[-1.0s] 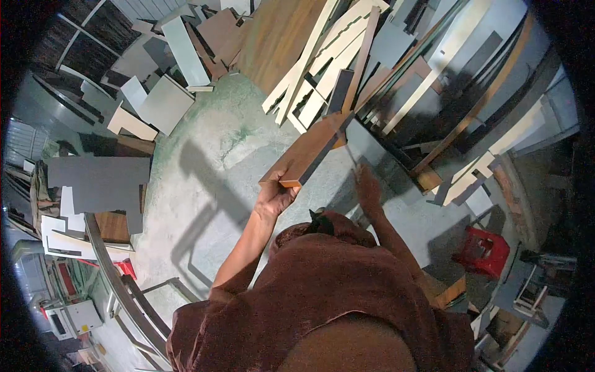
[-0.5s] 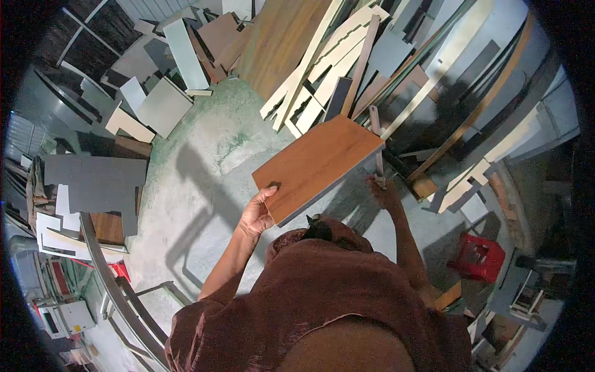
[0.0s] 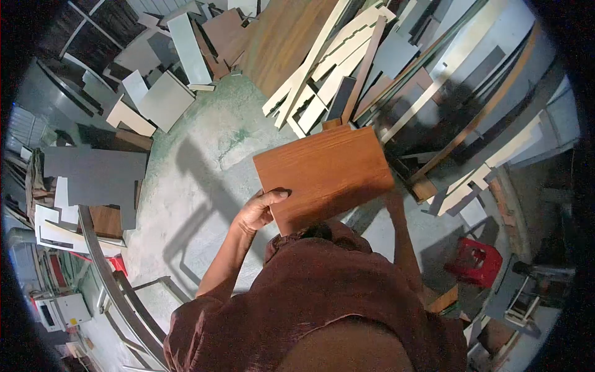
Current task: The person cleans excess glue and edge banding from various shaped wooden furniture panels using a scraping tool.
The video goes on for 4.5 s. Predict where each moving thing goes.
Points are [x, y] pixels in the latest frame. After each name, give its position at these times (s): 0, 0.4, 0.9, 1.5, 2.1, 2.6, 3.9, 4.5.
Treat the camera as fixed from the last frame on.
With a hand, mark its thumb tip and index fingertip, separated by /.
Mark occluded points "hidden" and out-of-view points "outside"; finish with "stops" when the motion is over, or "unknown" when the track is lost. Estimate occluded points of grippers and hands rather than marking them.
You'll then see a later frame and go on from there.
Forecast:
small reddish-brown wooden panel: [324, 177] [305, 171] [302, 171] [314, 167] [360, 145] [342, 133] [326, 141] [343, 132]
long metal scraping tool: [352, 155] [317, 162] [352, 159] [368, 172] [362, 94] [329, 91] [338, 97] [382, 152]
left hand: [283, 194]/[289, 185] [288, 187]/[287, 179] [284, 186]/[282, 180] [299, 166]/[299, 159] [354, 129]/[355, 125] [323, 121]/[323, 115] [309, 124]/[316, 122] [343, 119]/[342, 116]
right hand: [381, 189]/[386, 176] [360, 196]/[359, 176] [368, 183]/[366, 167] [370, 189]/[375, 180] [371, 119]/[372, 115] [340, 109]/[342, 110] [338, 111]/[340, 110] [382, 164]/[383, 166]

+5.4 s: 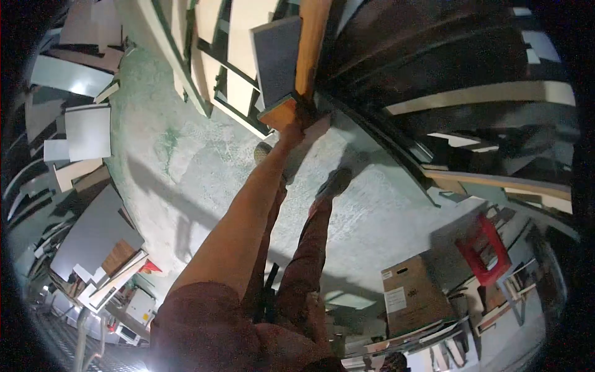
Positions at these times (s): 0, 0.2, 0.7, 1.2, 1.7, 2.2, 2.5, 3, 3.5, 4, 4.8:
small reddish-brown wooden panel: [308, 140] [303, 129] [300, 128] [296, 127] [296, 127] [296, 127] [296, 127] [296, 127] [296, 127] [296, 127] hidden
long metal scraping tool: [326, 277] [321, 278] [322, 281] [377, 293] [412, 307] [410, 322] [404, 343] hidden hidden hidden hidden
left hand: [302, 131]/[301, 124] [296, 121]/[291, 109] [304, 148]/[303, 139] [251, 232]/[254, 222] [276, 282]/[279, 286] [255, 292]/[252, 277] [247, 314]/[245, 299] [249, 336]/[249, 329] [298, 349]/[294, 343] outside outside
right hand: [307, 298]/[311, 294] [310, 296]/[311, 296] [314, 298]/[311, 299] [354, 317]/[358, 305] [393, 321]/[398, 313] [388, 338]/[395, 333] [391, 351]/[393, 348] [398, 353]/[400, 351] [384, 327]/[388, 318] outside outside

